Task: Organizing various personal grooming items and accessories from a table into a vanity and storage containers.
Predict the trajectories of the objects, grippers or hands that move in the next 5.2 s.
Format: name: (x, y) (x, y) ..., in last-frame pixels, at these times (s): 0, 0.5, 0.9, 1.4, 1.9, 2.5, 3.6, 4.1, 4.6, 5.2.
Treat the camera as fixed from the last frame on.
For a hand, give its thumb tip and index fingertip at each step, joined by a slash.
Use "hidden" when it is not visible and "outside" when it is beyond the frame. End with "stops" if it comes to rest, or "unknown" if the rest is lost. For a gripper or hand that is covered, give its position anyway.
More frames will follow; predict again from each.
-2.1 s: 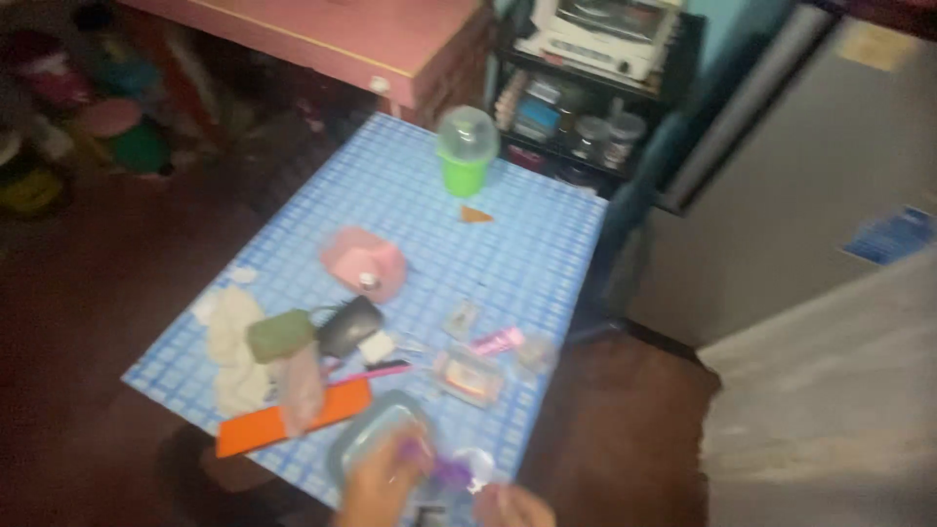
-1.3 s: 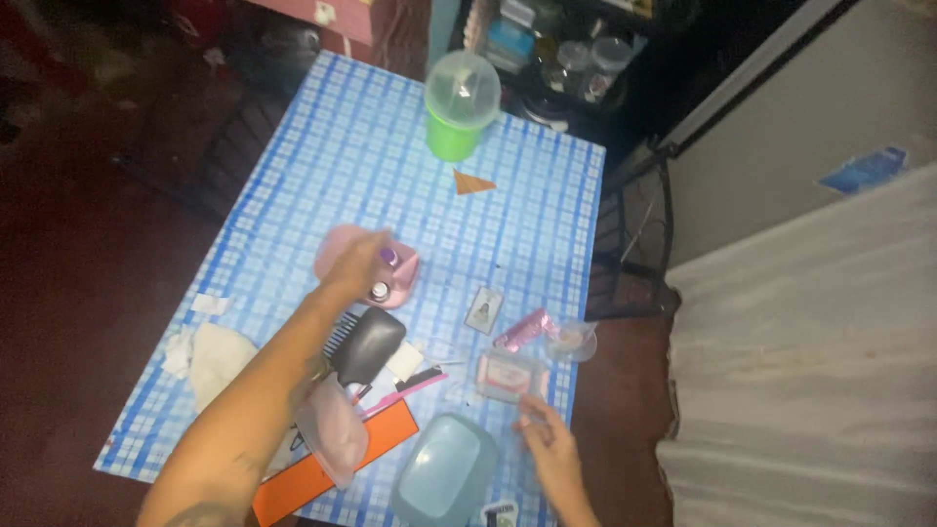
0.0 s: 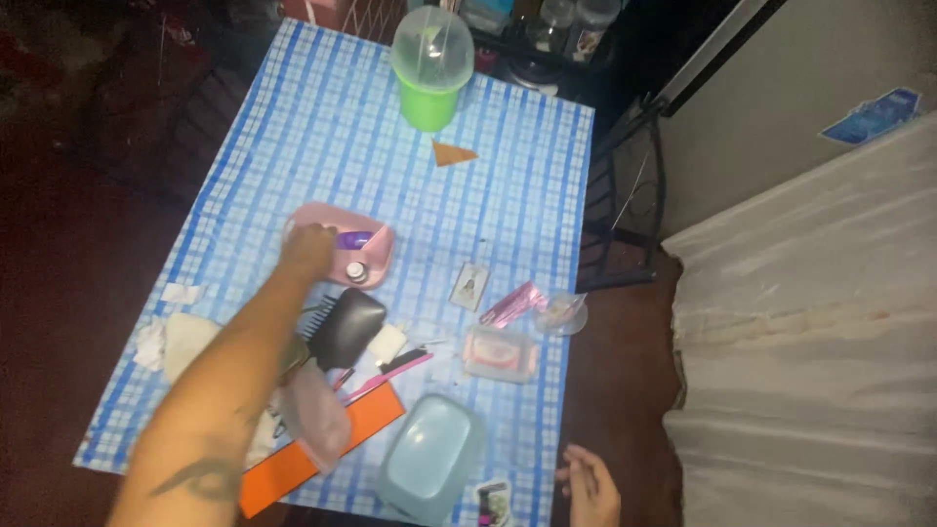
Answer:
pale pink cosmetic tube: (376, 243) (376, 243) (376, 234) (381, 221) stops
green coin purse: (275, 361) (275, 361) (275, 361) (275, 361) (276, 352) (278, 341) (214, 334) stops
black paddle hairbrush: (346, 328) (346, 328) (346, 328) (346, 328) (346, 328) (346, 328) (336, 329) (399, 279) (417, 355) (419, 390)
left hand: (328, 244)/(333, 234) (342, 273)/(340, 245) (354, 234)/(347, 222) (355, 235)/(354, 213) (372, 267)/(356, 264) (282, 360)/(276, 309) (316, 369)/(294, 322) (341, 350)/(339, 317) (348, 432)/(348, 374) (340, 377)/(361, 357)
right hand: (578, 467)/(576, 457) (424, 333)/(435, 310) (353, 246)/(376, 214) (366, 236)/(384, 210) (390, 258)/(399, 223) (398, 308)/(409, 285) (363, 337)/(377, 310) (433, 260)/(406, 247) (432, 365)/(376, 338) (451, 411)/(377, 380)

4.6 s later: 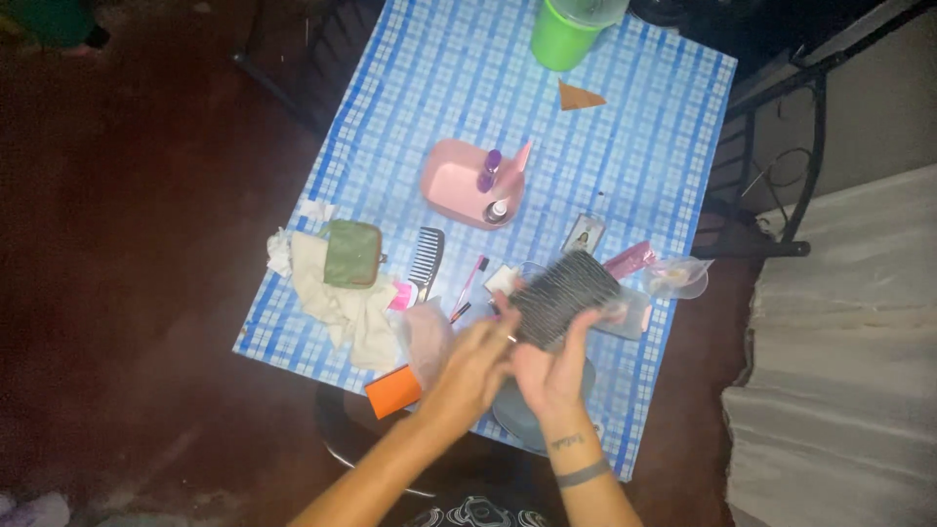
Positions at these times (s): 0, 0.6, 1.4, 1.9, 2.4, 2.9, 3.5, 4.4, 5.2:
black paddle hairbrush: (561, 300) (566, 334) (445, 339) (408, 355) (369, 360) (214, 367) (152, 414) (117, 433) (112, 435)
left hand: (504, 360)/(510, 308) (516, 311)/(529, 295) (337, 323)/(350, 327) (92, 364)/(104, 345) unknown
right hand: (601, 311)/(534, 279) (627, 356)/(539, 318) (484, 347)/(416, 346) (458, 350)/(377, 355) (419, 346)/(327, 351) (234, 338)/(166, 378) (155, 379)/(94, 427) (110, 408)/(85, 453) (125, 390)/(72, 452)

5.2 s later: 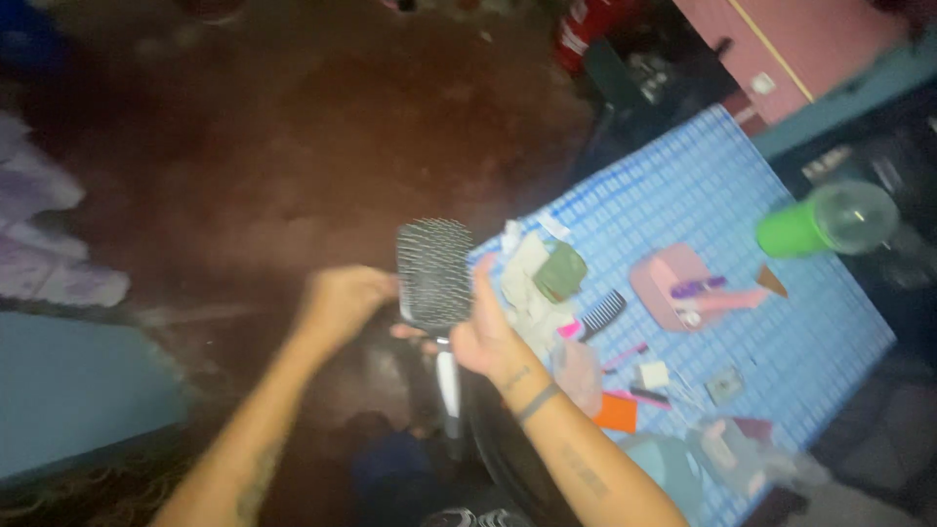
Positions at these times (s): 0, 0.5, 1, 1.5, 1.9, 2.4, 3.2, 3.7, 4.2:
black paddle hairbrush: (435, 274) (583, 348) (758, 506) (768, 476) (756, 448) (736, 433) (796, 521) outside (760, 467)
clear plastic bag with pink puffs: (577, 376) (577, 376) (619, 308) (610, 255) stops
dark wide-tooth comb: (602, 313) (602, 313) (602, 313) (609, 313) (614, 325) (688, 399) (764, 472) (779, 480) (716, 418)
thin pink edge brush: (625, 357) (625, 357) (625, 357) (625, 357) (625, 357) (625, 357) (645, 390) (643, 389) (728, 441)
pink teasing brush with black bristles: (643, 398) (643, 398) (643, 398) (643, 398) (643, 398) (643, 398) (643, 398) (629, 392) (698, 436)
left hand: (367, 288)/(371, 276) (467, 325)/(472, 310) (629, 317)/(631, 317) (592, 338)/(596, 323) (598, 345)/(587, 340) (681, 447)/(667, 443) (632, 394)/(626, 386) (614, 373)/(615, 373) (704, 457)/(711, 435)
right hand: (495, 254)/(413, 266) (590, 359)/(558, 342) (763, 522)/(732, 492) (756, 505)/(734, 478) (743, 464)/(717, 447) (692, 439)/(678, 431) (743, 504)/(733, 511) (747, 497)/(739, 506) (708, 449)/(698, 438)

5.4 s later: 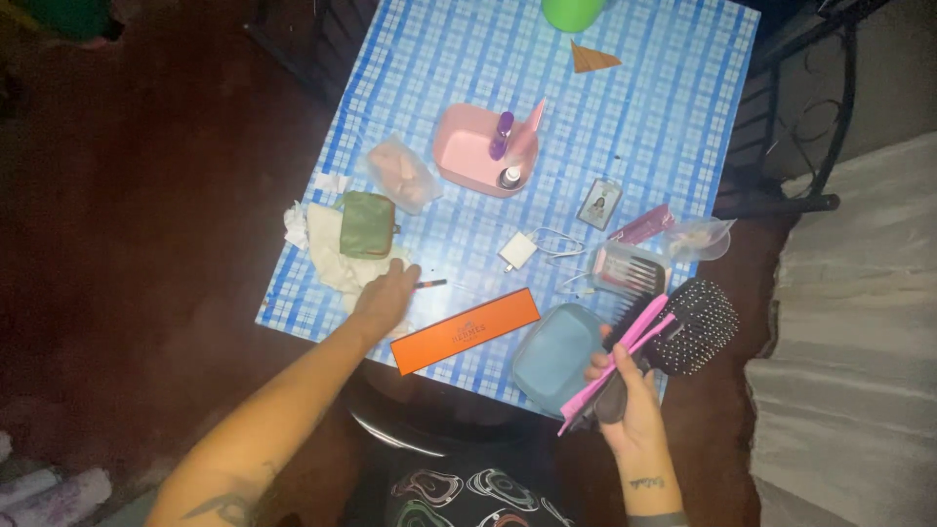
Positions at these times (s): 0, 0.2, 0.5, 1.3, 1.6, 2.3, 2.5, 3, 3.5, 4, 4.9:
black paddle hairbrush: (691, 326) (690, 321) (695, 326) (709, 357) (700, 350) (717, 440) (716, 465) (684, 477) (494, 455) outside outside
dark wide-tooth comb: (637, 290) (634, 286) (641, 288) (653, 314) (654, 305) (665, 381) (666, 403) (633, 417) (426, 414) outside outside
thin pink edge brush: (641, 341) (640, 336) (644, 339) (655, 363) (659, 356) (668, 435) (663, 454) (629, 470) (465, 464) outside outside
pink teasing brush with black bristles: (630, 337) (628, 330) (632, 333) (644, 355) (647, 351) (663, 432) (658, 450) (622, 467) (436, 490) outside outside
black makeup pencil with orange band: (426, 284) (430, 273) (453, 259) (466, 266) (75, 341) (405, 228) (474, 298) (420, 247) outside outside outside
small bright pink fine-tooth comb: (424, 288) (424, 288) (424, 288) (424, 288) (424, 288) (424, 288) (461, 313) (444, 309) outside outside outside
left hand: (407, 288)/(409, 278) (410, 280)/(416, 273) (435, 270)/(438, 263) (450, 284)/(450, 285) (136, 348)/(112, 320) (407, 254)/(419, 248) (444, 286)/(452, 274) (436, 243)/(437, 253) (343, 460)/(365, 449) outside outside
right hand: (616, 346)/(606, 331) (619, 343)/(607, 328) (622, 348)/(612, 330) (632, 366)/(620, 348) (635, 365)/(616, 345) (637, 452)/(622, 423) (630, 466)/(621, 434) (603, 481)/(597, 451) (455, 494)/(448, 444) outside outside

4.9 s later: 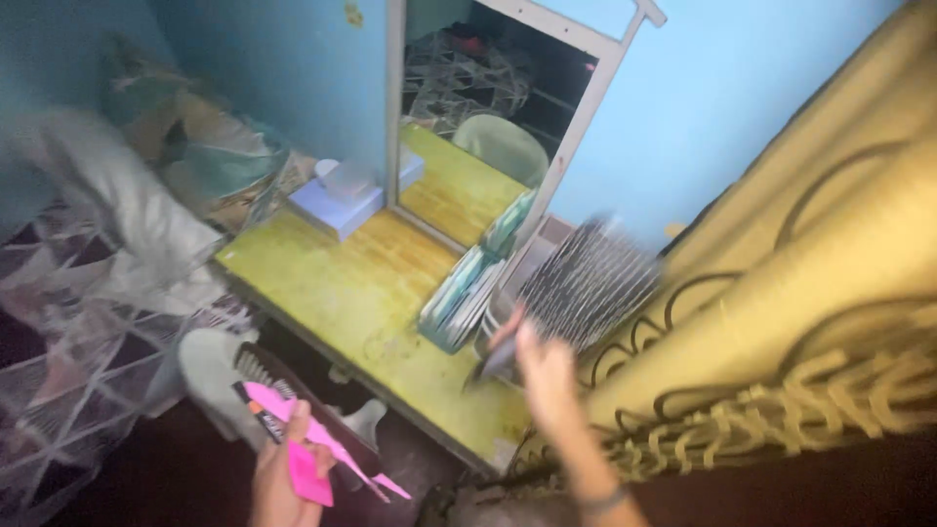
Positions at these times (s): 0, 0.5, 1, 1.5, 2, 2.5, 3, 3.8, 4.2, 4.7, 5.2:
black paddle hairbrush: (589, 285) (619, 169) (628, 168) (629, 157) (632, 174) (632, 175) (631, 170) (631, 170) (631, 170) (619, 165) (622, 163)
dark wide-tooth comb: (286, 384) (356, 190) (598, 118) (596, 150) stops
thin pink edge brush: (329, 442) (471, 282) (589, 149) (583, 172) (577, 168) (572, 163) (572, 163) (572, 163) (572, 163) hidden hidden
pink teasing brush with black bristles: (297, 419) (373, 222) (576, 146) (575, 167) (575, 158) (572, 146) (572, 146) (572, 146) (572, 146) (573, 156) (571, 161)
black makeup pencil with orange band: (261, 414) (340, 244) (568, 167) (568, 187) (562, 182) (546, 179) (552, 167) (570, 212) (570, 210) hidden hidden
small bright pink fine-tooth comb: (307, 473) (381, 266) (551, 173) (535, 195) (526, 198) (526, 197) (577, 201) (559, 197) (529, 157) hidden hidden
left hand: (297, 411)/(304, 406) (379, 235)/(381, 239) (584, 171)/(586, 162) (573, 195)/(573, 182) (558, 176)/(564, 180) (539, 175)/(546, 175) (553, 166)/(559, 168) (551, 195)/(557, 190) (528, 160)/(525, 161) (557, 196)/(553, 187) (561, 209)/(562, 187)
right hand: (523, 327)/(496, 342) (572, 202)/(580, 200) (582, 213)/(586, 204) (583, 197)/(596, 183) (585, 208)/(594, 202) (596, 220)/(638, 220) (574, 226)/(576, 223) (567, 216)/(578, 213) (586, 223)/(629, 223) (574, 210)/(617, 205) (573, 207)/(598, 201)

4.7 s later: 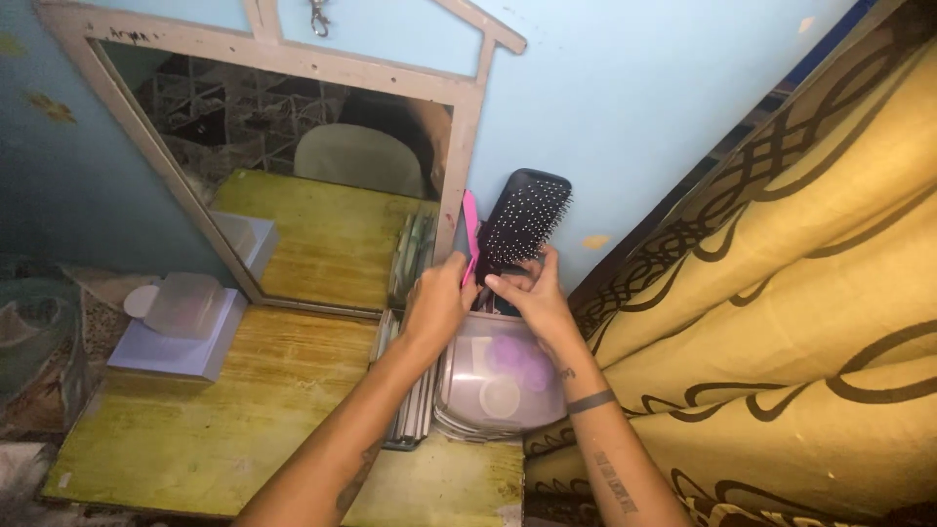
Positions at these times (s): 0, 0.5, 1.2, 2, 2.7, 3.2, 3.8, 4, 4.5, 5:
black paddle hairbrush: (526, 218) (531, 220) (541, 227) (545, 250) (540, 234) (538, 230) (543, 229) (540, 226) (552, 224) (552, 228)
dark wide-tooth comb: (492, 227) (492, 226) (511, 223) (473, 254) (483, 251) (477, 263) (497, 284) (499, 267) (492, 237) (491, 244)
thin pink edge brush: hidden hidden hidden hidden (465, 271) (452, 298) (448, 307) (458, 290) (471, 246) (470, 234)
pink teasing brush with black bristles: (471, 231) (468, 229) (497, 235) (476, 237) (487, 258) (482, 272) (490, 295) (502, 266) (503, 236) (503, 236)
small bright pink fine-tooth comb: hidden hidden hidden hidden (479, 243) (470, 257) (472, 273) (472, 273) hidden hidden
left hand: (468, 275)/(460, 265) (478, 286)/(465, 248) (471, 286)/(477, 262) (467, 243)/(463, 238) (468, 244)/(465, 236) (466, 249)/(469, 248) (436, 294)/(454, 259) (467, 297)/(469, 276) (480, 260)/(473, 261) (467, 255)/(466, 248)
right hand: (492, 278)/(531, 241) (490, 276)/(511, 248) (479, 276)/(485, 273) (479, 286)/(493, 269) (483, 278)/(490, 265) (486, 285)/(491, 282) (503, 300)/(505, 279) (497, 294)/(501, 279) (504, 296)/(522, 285) (518, 282)/(531, 260)

